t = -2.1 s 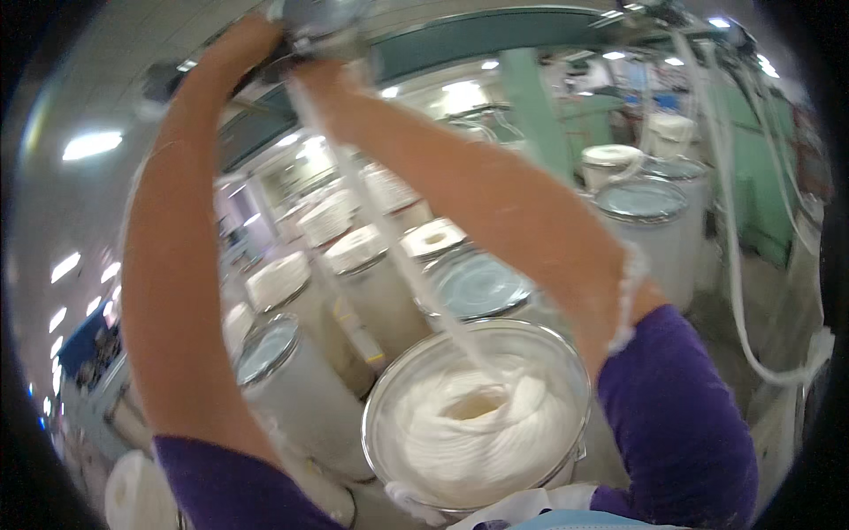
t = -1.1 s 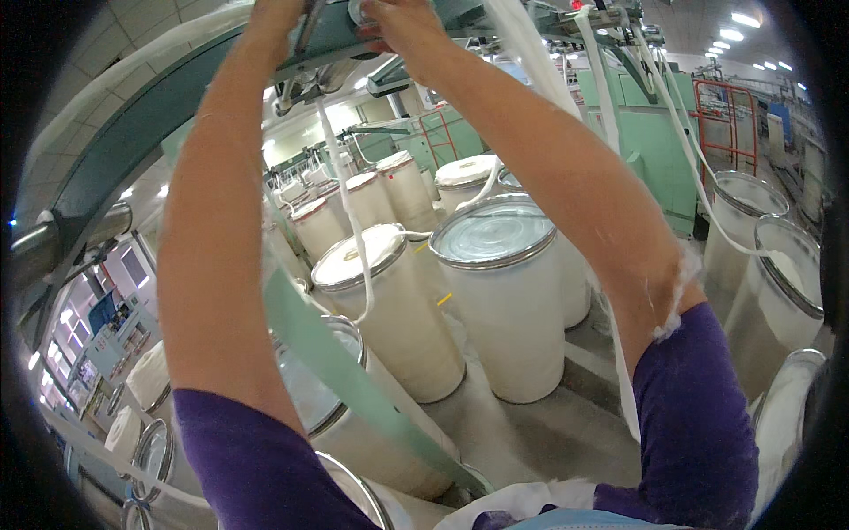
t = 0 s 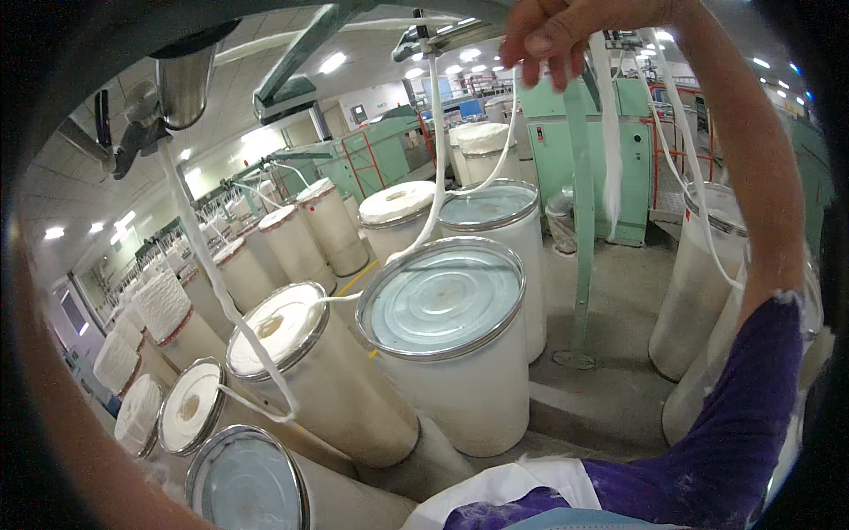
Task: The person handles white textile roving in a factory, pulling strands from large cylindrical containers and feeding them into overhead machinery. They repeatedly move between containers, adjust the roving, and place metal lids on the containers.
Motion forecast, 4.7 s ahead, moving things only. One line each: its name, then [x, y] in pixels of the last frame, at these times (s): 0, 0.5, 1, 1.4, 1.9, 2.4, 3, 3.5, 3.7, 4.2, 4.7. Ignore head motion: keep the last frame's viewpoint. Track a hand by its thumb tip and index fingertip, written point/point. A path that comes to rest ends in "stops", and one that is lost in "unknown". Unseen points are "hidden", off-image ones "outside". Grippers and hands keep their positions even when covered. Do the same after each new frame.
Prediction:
long white roving strand: hidden hidden [581, 129] [637, 247] [570, 274] [615, 233] [673, 193] [678, 195] [671, 185] [690, 215] [643, 276]
white roving strand with frayed end: [609, 132] [609, 132] [609, 132] [609, 132] [609, 132] [609, 132] [588, 154] [576, 157] [585, 159] [558, 136] [561, 126]
small torn piece of roving: hidden hidden hidden [575, 354] [561, 487] hidden hidden hidden hidden hidden hidden

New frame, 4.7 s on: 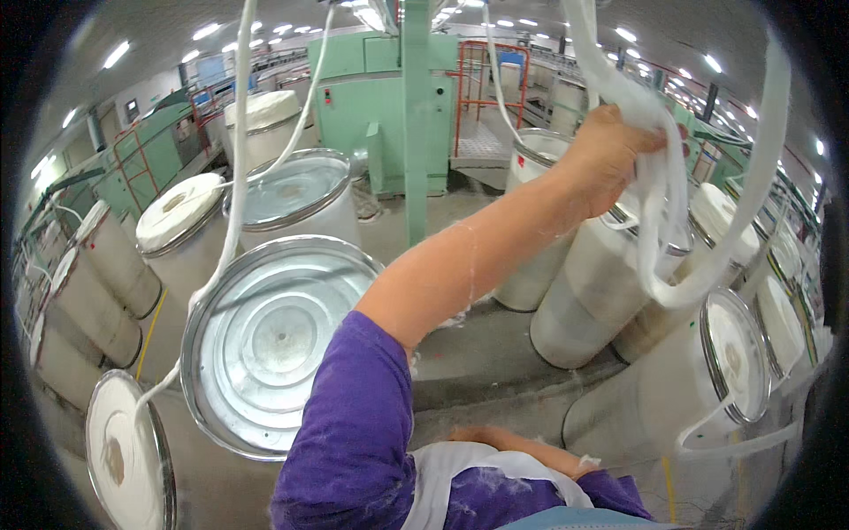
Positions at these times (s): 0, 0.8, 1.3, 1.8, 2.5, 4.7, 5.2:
long white roving strand: [690, 289] [685, 279] [687, 290] [666, 304] [677, 306] [630, 147] [630, 147]
white roving strand with frayed end: [608, 77] [606, 91] [620, 94] [601, 83] [630, 96] [560, 108] hidden
thin wooden stick: hidden [524, 387] [651, 152] [645, 77] hidden hidden [681, 482]
left hand: [662, 132]/[663, 117] [646, 133]/[653, 121] [666, 159]/[674, 151] [656, 189]/[652, 180] [666, 169]/[679, 156] [467, 361]/[475, 349] [537, 369]/[548, 364]
right hand: [439, 454]/[438, 452] [545, 383]/[533, 387] [637, 31]/[617, 58] [633, 60]/[609, 52] [620, 46]/[601, 31] [775, 146]/[771, 157] [670, 468]/[652, 463]

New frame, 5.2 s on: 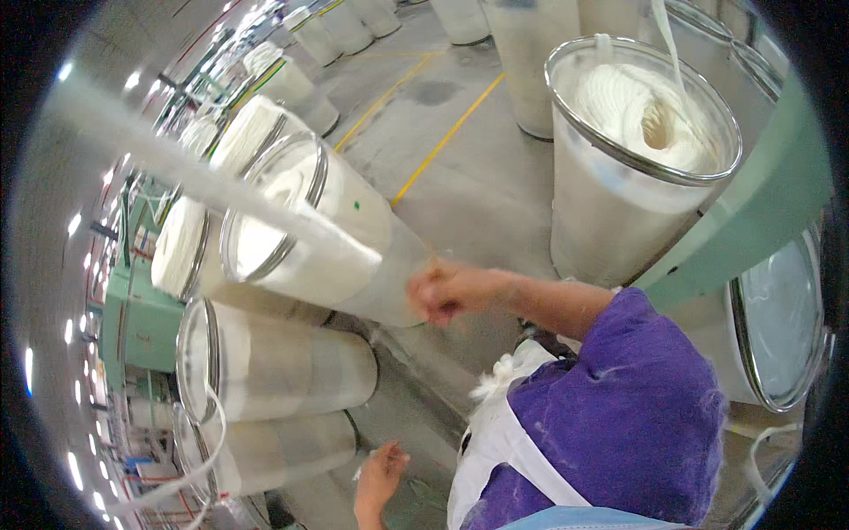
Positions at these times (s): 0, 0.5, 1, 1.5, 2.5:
thin wooden stick: [432, 262] [439, 147] [350, 126] [341, 101] hidden
white roving can with green mark: [325, 238] [325, 238] [310, 241] [342, 225] [452, 315]
left hand: [408, 458]/[396, 445] [305, 316]/[309, 325] [263, 304]/[264, 311] [379, 209]/[374, 240] [515, 208]/[542, 219]
right hand: [424, 307]/[429, 325] [418, 132]/[419, 145] [339, 130]/[337, 136] [331, 111]/[337, 120] [313, 286]/[324, 299]

